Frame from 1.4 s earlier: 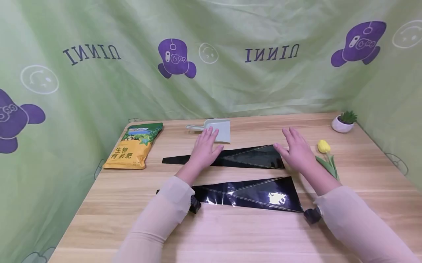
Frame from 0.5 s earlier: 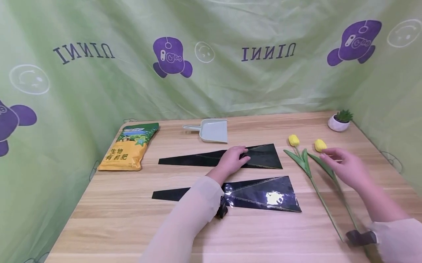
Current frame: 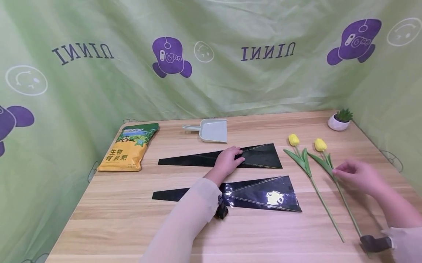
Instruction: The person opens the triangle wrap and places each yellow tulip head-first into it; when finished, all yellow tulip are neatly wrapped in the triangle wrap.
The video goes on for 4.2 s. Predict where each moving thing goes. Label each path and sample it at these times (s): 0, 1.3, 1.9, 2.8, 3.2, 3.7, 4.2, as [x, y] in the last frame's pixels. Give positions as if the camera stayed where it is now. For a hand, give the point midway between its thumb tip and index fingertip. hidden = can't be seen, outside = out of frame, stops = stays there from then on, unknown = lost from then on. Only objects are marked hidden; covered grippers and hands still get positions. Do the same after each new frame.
yellow tulip with green stem: [334, 178] [341, 164] [342, 141] [346, 135] stops
right hand: [337, 172] [344, 171] [339, 145] [345, 135] stops

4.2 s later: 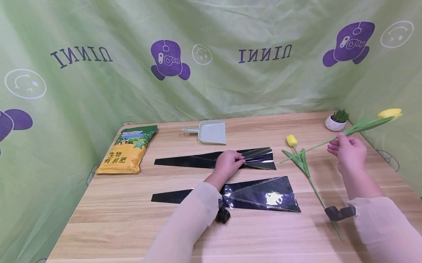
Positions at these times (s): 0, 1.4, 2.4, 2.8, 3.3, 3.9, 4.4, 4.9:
yellow tulip with green stem: [342, 136] [341, 137] [342, 136] [342, 137] [340, 137] [335, 138] [312, 143] [290, 149]
right hand: [342, 135] [341, 136] [342, 136] [342, 136] [341, 136] [336, 137] [311, 143] [290, 149]

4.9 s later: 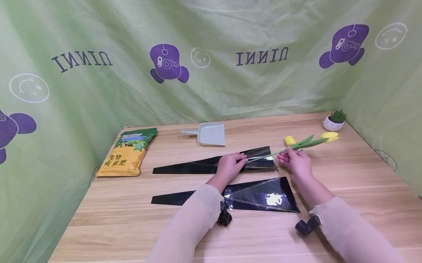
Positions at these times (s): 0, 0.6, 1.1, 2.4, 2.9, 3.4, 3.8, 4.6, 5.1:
yellow tulip with green stem: [288, 150] [275, 152] [272, 150] [271, 152] [257, 155] [249, 157] [247, 158] stops
right hand: [288, 150] [276, 154] [277, 151] [296, 142] [282, 147] [274, 149] [276, 148] [287, 140] [282, 146]

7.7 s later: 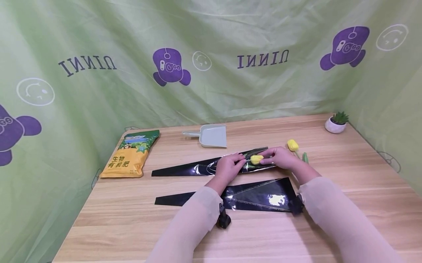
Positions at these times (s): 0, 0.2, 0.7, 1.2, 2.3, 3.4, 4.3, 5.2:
yellow tulip with green stem: [313, 180] [313, 180] [313, 180] [313, 180] [313, 180] [313, 172] [334, 156] [339, 156]
left hand: [247, 159] [247, 160] [247, 159] [245, 155] [275, 192] [274, 193] [273, 190] [271, 189]
right hand: [260, 160] [261, 159] [272, 154] [292, 152] [323, 185] [318, 184] [329, 163] [333, 161]

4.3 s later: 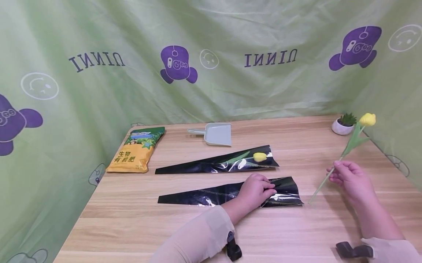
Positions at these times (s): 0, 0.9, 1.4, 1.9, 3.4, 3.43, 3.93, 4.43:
yellow tulip with green stem: [342, 157] [346, 157] [353, 159] [356, 159] [310, 173] [309, 173] [304, 172] [303, 173]
right hand: [336, 165] [340, 163] [345, 162] [348, 161] [300, 176] [300, 176] [296, 176] [296, 176]

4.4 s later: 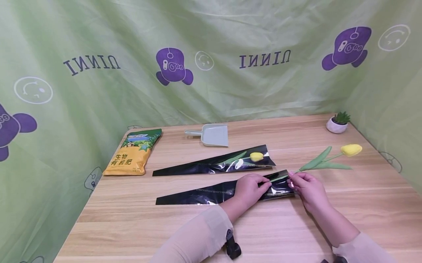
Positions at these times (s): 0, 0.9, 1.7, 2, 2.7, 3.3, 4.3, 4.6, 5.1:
yellow tulip with green stem: [299, 171] [298, 173] [283, 177] [273, 180] [267, 181] [266, 182] [256, 187] [250, 189] [245, 190]
right hand: [292, 174] [333, 157] [317, 163] [306, 166] [301, 169] [313, 165] [304, 175] [296, 178] [293, 177]

